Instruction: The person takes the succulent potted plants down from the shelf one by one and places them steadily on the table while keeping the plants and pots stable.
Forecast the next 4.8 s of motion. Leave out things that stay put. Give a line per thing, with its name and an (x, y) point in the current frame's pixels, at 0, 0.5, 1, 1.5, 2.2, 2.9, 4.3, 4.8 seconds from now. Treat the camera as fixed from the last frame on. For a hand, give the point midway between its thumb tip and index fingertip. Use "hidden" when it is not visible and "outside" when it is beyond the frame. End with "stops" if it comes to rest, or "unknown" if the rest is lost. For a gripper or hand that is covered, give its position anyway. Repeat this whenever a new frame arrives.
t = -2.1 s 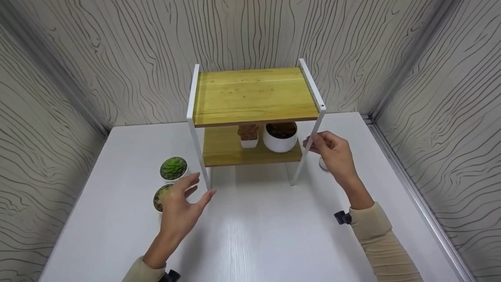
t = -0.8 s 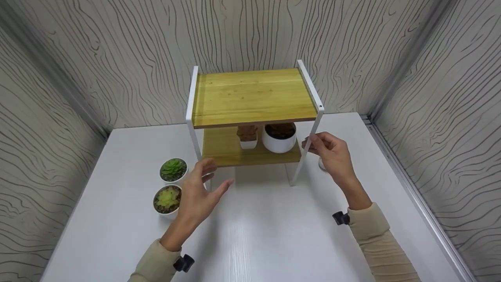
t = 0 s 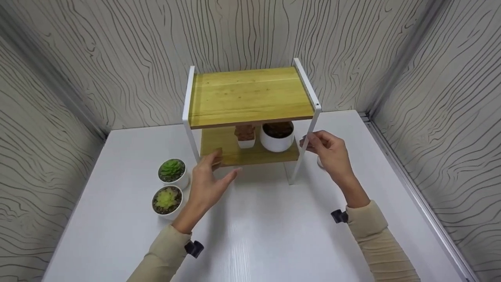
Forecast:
left hand: (237, 166) (238, 160) (241, 154) (246, 149) (253, 145) (255, 143) (258, 146) (259, 146)

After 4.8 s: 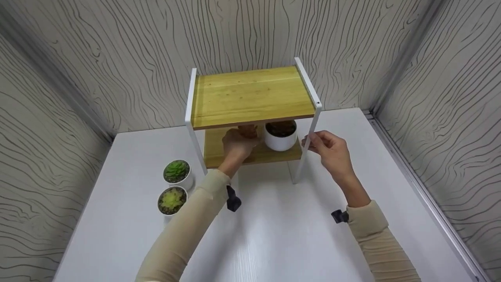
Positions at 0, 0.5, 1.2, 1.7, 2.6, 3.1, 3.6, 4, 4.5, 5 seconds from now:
pink succulent in small square white pot: (248, 133) (248, 133) (247, 134) (248, 136) (250, 144) (249, 146) (248, 150) (248, 153) (245, 160) (240, 169)
left hand: (261, 146) (261, 147) (261, 144) (262, 149) (262, 156) (261, 160) (260, 163) (259, 165) (258, 173) (253, 181)

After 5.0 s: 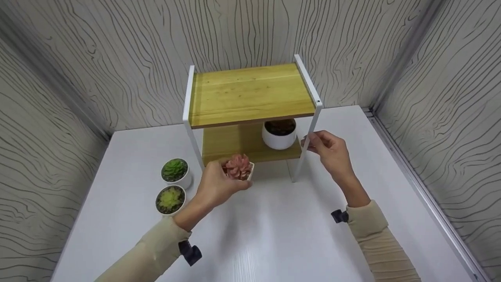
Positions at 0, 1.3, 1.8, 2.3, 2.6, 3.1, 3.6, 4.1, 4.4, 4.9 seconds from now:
pink succulent in small square white pot: (239, 168) (214, 179) (203, 181) (196, 181) (189, 180) (178, 178) (165, 177) (157, 175) (152, 175) (148, 176)
left hand: (253, 180) (227, 188) (216, 190) (208, 191) (202, 190) (193, 187) (179, 185) (170, 184) (165, 184) (162, 185)

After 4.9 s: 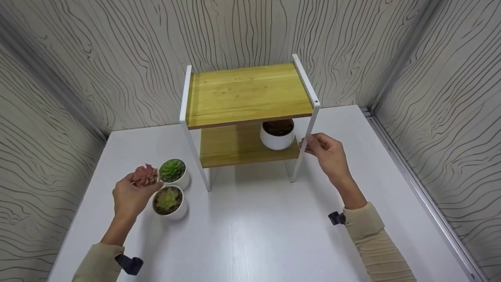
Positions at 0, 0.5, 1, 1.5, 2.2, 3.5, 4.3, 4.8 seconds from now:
pink succulent in small square white pot: (145, 177) (143, 179) (142, 180) (139, 181) (139, 183) (145, 186) stops
left hand: (160, 186) (156, 186) (154, 188) (150, 190) (152, 193) (156, 193) stops

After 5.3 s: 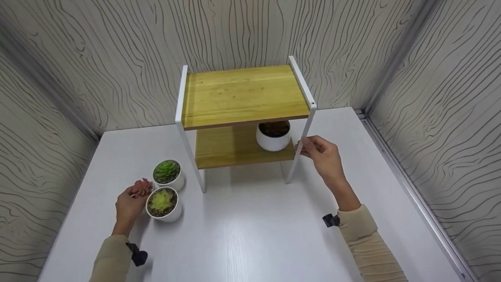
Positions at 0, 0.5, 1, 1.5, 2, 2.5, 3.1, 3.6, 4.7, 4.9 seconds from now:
left hand: (152, 196) (150, 197) (146, 201) (148, 205) (138, 209) (144, 205) (159, 193) (165, 187) (191, 170) (190, 166)
right hand: (306, 148) (306, 148) (306, 149) (306, 149) (306, 149) (306, 150) (308, 150) (312, 147) (292, 144) (286, 141)

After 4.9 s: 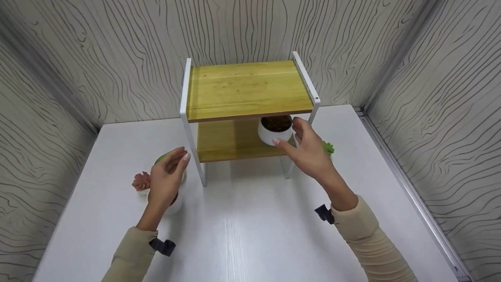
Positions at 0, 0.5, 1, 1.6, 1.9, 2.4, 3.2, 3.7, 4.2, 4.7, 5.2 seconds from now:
left hand: (193, 159) (195, 152) (195, 149) (199, 150) (198, 149) (198, 147) stops
right hand: (288, 135) (273, 128) (278, 125) (280, 125) (280, 125) (278, 126) (278, 125) (274, 122) (274, 125) (272, 129) (272, 133)

